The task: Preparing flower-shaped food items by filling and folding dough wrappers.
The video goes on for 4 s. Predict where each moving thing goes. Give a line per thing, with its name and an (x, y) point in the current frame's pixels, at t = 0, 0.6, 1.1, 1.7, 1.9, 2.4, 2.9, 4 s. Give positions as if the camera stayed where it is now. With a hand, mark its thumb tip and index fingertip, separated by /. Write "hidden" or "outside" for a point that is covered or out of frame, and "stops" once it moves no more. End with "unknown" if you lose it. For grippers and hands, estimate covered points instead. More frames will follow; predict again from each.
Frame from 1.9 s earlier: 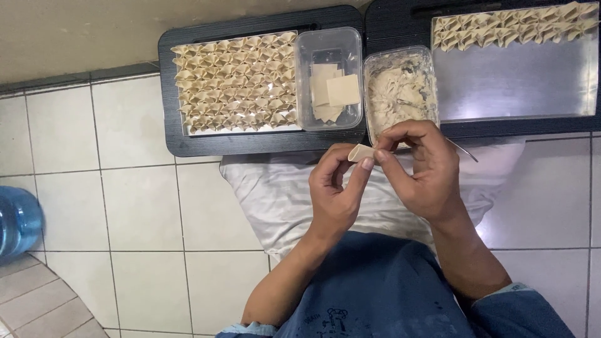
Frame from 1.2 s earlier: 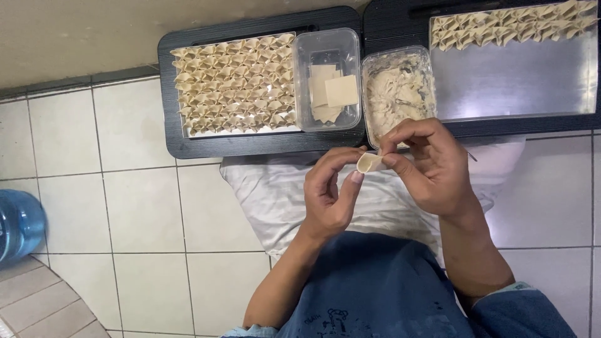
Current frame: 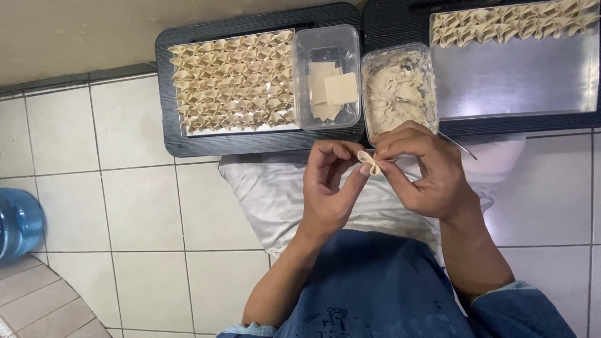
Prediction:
flower-shaped dough dumpling: (371, 162) (373, 154) (371, 153) (367, 151) (366, 151) (366, 147) (365, 147) (371, 154)
left hand: (369, 166)/(348, 160) (375, 170)/(373, 158) (376, 167)/(371, 160) (369, 162)/(367, 159) (356, 156)/(354, 151) (356, 153)/(356, 149) (356, 155)/(357, 151) (356, 162)/(359, 157)
right hand: (374, 155)/(380, 153) (380, 151)/(390, 143) (377, 153)/(388, 141) (376, 152)/(386, 142) (375, 166)/(387, 146) (372, 156)/(380, 153) (373, 149)/(377, 155) (371, 157)/(378, 149)

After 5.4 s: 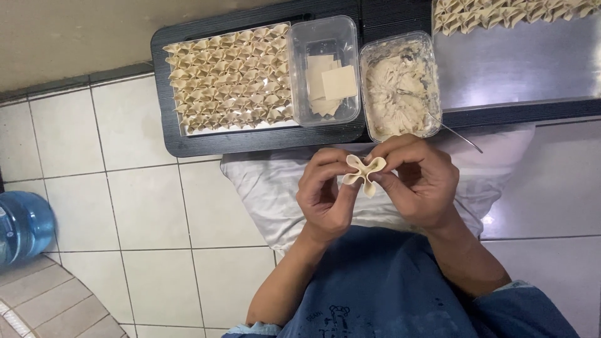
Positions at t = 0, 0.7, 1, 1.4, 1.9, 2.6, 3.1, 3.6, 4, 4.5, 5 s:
flower-shaped dough dumpling: (364, 173) (364, 178) (364, 179) (364, 178) (363, 173) (356, 172) (352, 162) (344, 159) (341, 158) (349, 166) (355, 172)
left hand: (360, 173)/(358, 170) (364, 177)/(360, 174) (363, 179)/(360, 174) (360, 180)/(357, 173) (361, 182)/(358, 168) (364, 186)/(353, 168) (348, 180)/(329, 171) (341, 168)/(339, 165) (338, 167)/(337, 168) (344, 172)/(326, 161) (354, 175)/(351, 168)
right hand: (370, 172)/(384, 173) (369, 175)/(383, 164) (368, 174)/(384, 161) (374, 175)/(388, 160) (367, 175)/(385, 168) (364, 174)/(383, 160) (361, 167)/(379, 154) (353, 164)/(363, 156) (351, 161)/(359, 157) (355, 167)/(369, 151) (360, 169)/(374, 150)

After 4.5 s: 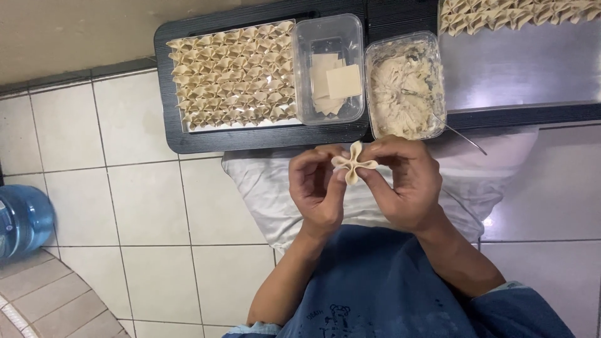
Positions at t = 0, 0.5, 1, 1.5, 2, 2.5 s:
flower-shaped dough dumpling: (353, 164) (360, 170) (358, 170) (366, 165) (388, 165) (473, 78)
left hand: (348, 170)/(330, 159) (358, 174)/(355, 167) (360, 173)/(355, 166) (360, 168)/(360, 162) (380, 161)/(384, 157) (361, 164)/(371, 157)
right hand: (360, 166)/(374, 150) (364, 168)/(379, 149) (363, 168)/(380, 147) (371, 165)/(379, 147) (399, 160)/(393, 153) (486, 83)/(491, 70)

